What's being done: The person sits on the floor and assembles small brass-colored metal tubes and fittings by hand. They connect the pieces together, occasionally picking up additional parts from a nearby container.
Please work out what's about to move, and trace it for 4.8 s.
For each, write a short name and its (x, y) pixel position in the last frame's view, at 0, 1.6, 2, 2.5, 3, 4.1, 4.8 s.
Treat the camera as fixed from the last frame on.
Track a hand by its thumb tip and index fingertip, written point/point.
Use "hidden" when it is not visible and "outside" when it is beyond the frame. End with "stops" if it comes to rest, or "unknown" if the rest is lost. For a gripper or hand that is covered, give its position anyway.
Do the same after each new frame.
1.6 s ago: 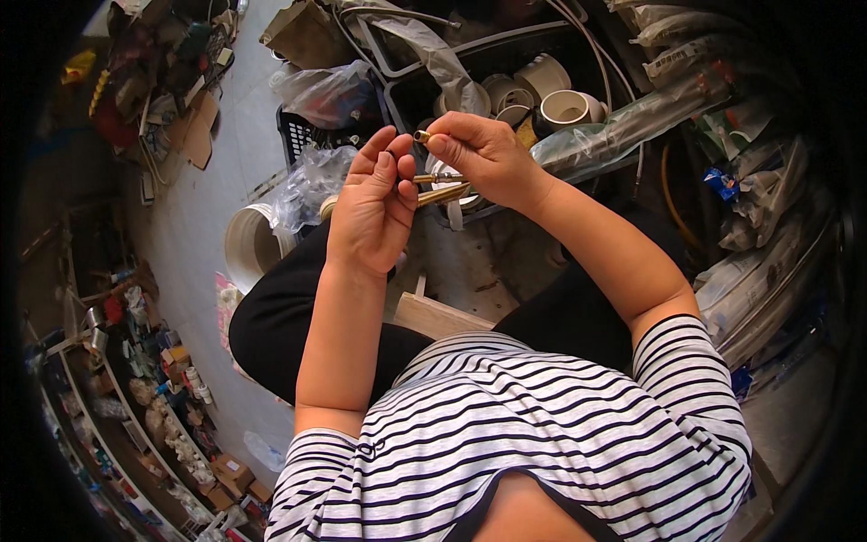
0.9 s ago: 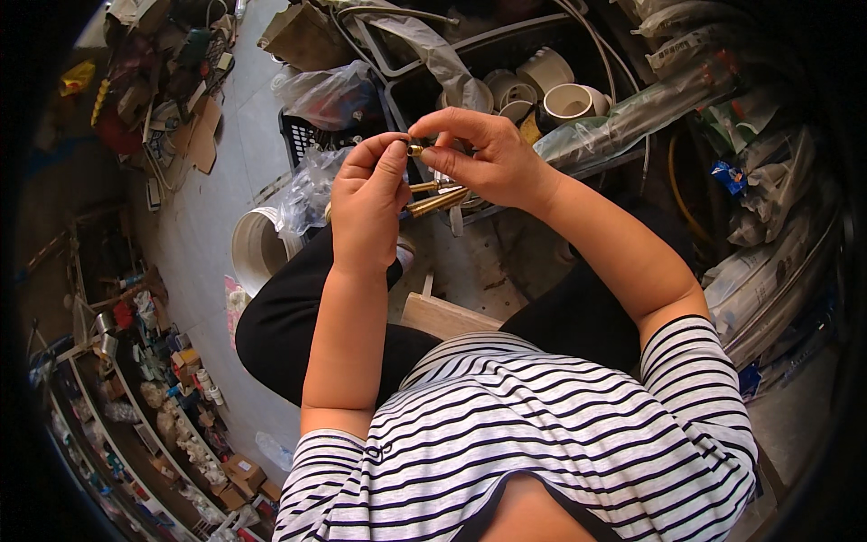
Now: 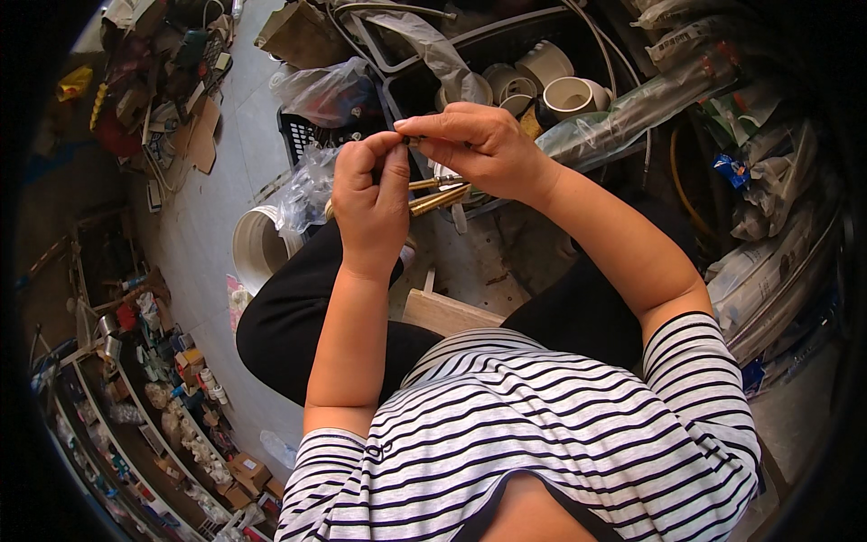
left hand: (399, 151)/(397, 140) (416, 150)/(409, 146) (409, 143)/(409, 136) (408, 150)/(404, 144) (408, 154)/(400, 151) (407, 143)/(403, 141) (402, 136)/(393, 127)
right hand: (426, 151)/(404, 130) (416, 147)/(398, 135) (435, 148)/(421, 139) (434, 150)/(411, 137) (434, 155)/(417, 142) (422, 130)/(411, 119) (424, 132)/(416, 126)

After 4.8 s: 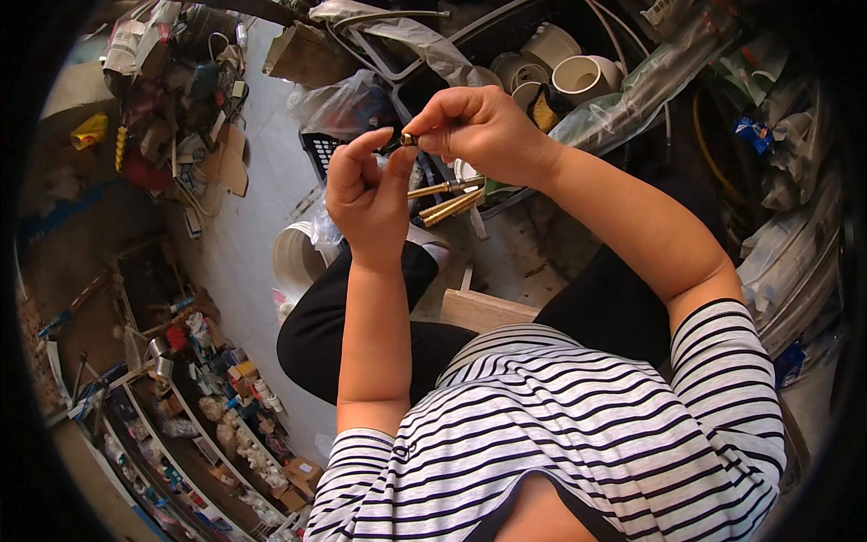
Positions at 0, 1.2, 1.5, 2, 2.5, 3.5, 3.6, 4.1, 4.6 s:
brass tube with grooved end: (408, 140) (413, 164) (417, 174) (418, 157) (458, 175) (457, 156) (455, 152) (458, 156) (421, 164)
left hand: (402, 149)/(392, 142) (413, 176)/(412, 153) (413, 176)/(415, 161) (350, 167)/(370, 144) (338, 169)/(373, 139) (410, 162)/(421, 154) (408, 164)/(417, 157) (415, 166)/(421, 162) (399, 169)/(403, 159)
right hand: (420, 143)/(412, 139) (430, 170)/(449, 133) (432, 181)/(435, 154) (433, 173)/(428, 158) (444, 185)/(432, 170) (426, 163)/(424, 153) (424, 159)/(423, 150) (433, 170)/(424, 156) (432, 169)/(434, 164)

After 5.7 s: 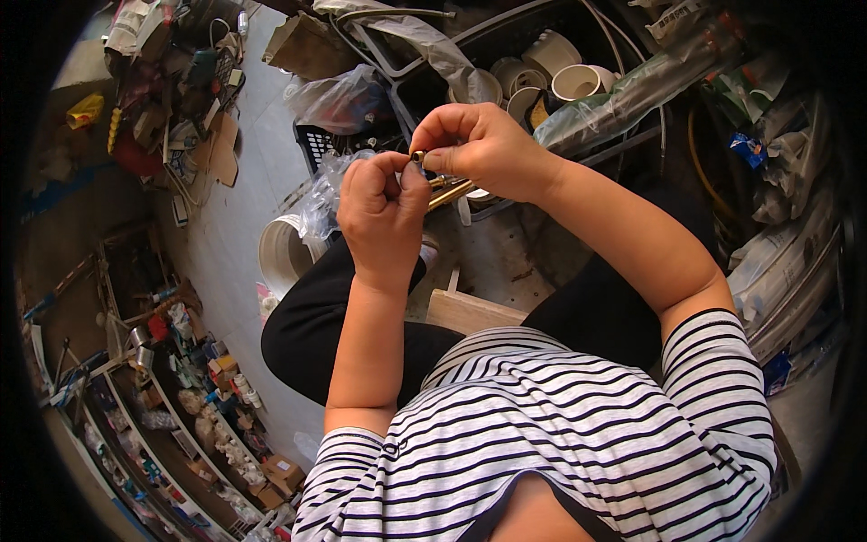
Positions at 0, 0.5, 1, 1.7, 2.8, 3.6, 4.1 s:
brass tube with grooved end: (420, 159) (414, 160) (413, 147) (416, 141) (419, 151) (418, 151) (419, 160)
left hand: (411, 169)/(406, 167) (414, 173)/(406, 174) (412, 158)/(410, 154) (409, 159)/(413, 148) (410, 154)/(418, 139) (420, 161)/(424, 137) (423, 173)/(420, 150)
right hand: (425, 162)/(416, 154) (422, 162)/(414, 157) (416, 150)/(411, 144) (418, 147)/(412, 143) (422, 158)/(422, 139) (430, 159)/(431, 123) (432, 165)/(432, 128)

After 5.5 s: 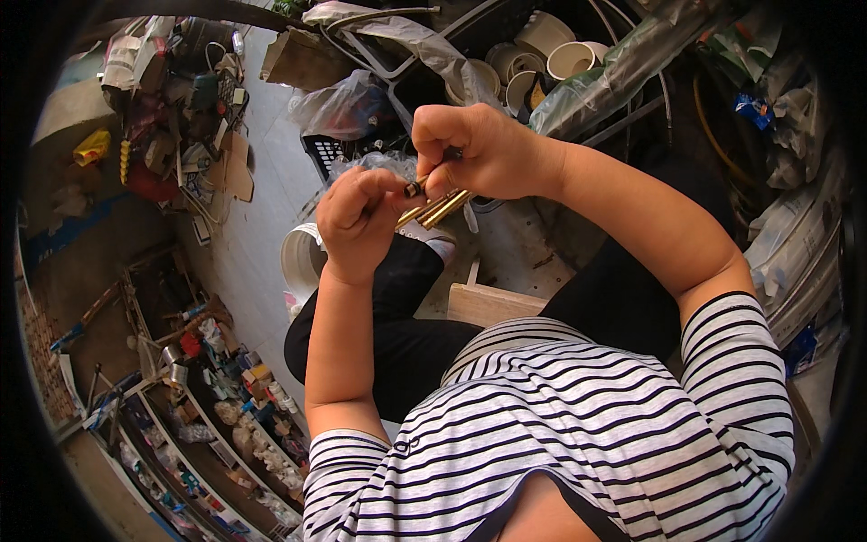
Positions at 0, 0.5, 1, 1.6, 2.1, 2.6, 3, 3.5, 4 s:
brass tube with grooved end: (415, 188) (426, 145) (428, 137) (410, 137) (407, 161) (395, 161) hidden hidden hidden
handful of small black O-rings: hidden hidden hidden hidden hidden hidden (391, 197) (400, 199) (407, 209)
left hand: (402, 193)/(398, 187) (332, 160)/(346, 159) (418, 222)/(419, 205) (419, 185)/(428, 179) (420, 174)/(432, 166) (404, 175)/(401, 163) (340, 197)/(371, 162) (343, 197)/(376, 157) (365, 186)/(400, 157)
right hand: (433, 185)/(442, 158) (437, 146)/(450, 114) (435, 137)/(437, 107) (429, 148)/(418, 141) (452, 173)/(436, 170) (430, 172)/(421, 154) (426, 172)/(418, 156) (418, 180)/(396, 168) (425, 184)/(411, 175)

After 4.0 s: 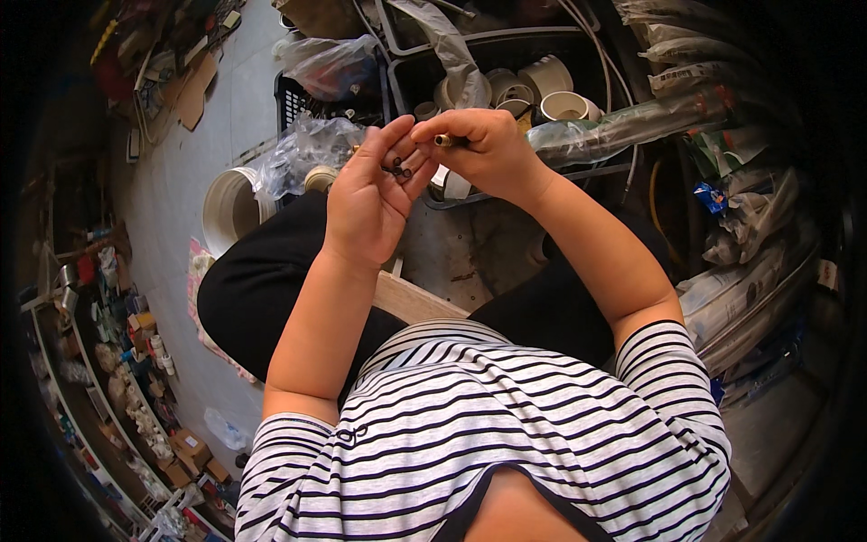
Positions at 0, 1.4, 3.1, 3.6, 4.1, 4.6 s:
brass tube with grooved end: (450, 141) (430, 141) (429, 119) (424, 131) (422, 130) (414, 121)
left hand: (369, 130)/(411, 119) (417, 142)/(419, 131) (421, 135)/(419, 131) (413, 134)/(410, 128) (409, 138)/(402, 137) (413, 133)/(405, 135)
right hand: (428, 152)/(419, 138) (439, 149)/(427, 132) (436, 127)/(423, 113) (437, 137)/(415, 121) (431, 131)/(415, 120) (422, 122)/(410, 116)

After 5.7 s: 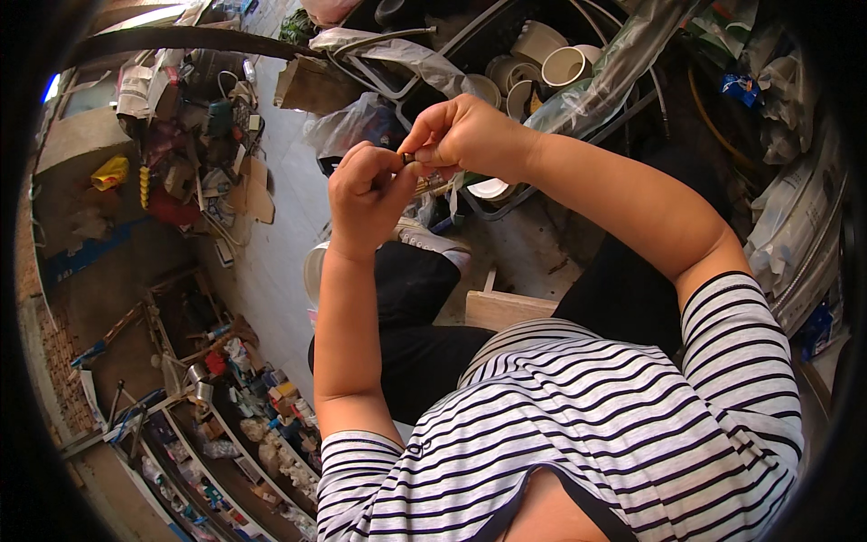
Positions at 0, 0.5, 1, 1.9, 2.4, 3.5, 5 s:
brass tube with grooved end: (408, 159) (405, 156) (406, 159) (406, 156) (407, 146) (406, 153) (417, 176)
left hand: (413, 168)/(397, 169) (403, 164)/(392, 161) (393, 169)/(391, 158) (405, 169)/(398, 171) (411, 163)/(411, 159) (394, 159)/(402, 143) (411, 185)/(415, 165)
right hand: (414, 159)/(405, 158) (411, 158)/(407, 158) (412, 159)/(405, 160) (412, 157)/(403, 154) (408, 147)/(401, 147) (406, 157)/(402, 152) (422, 186)/(389, 137)

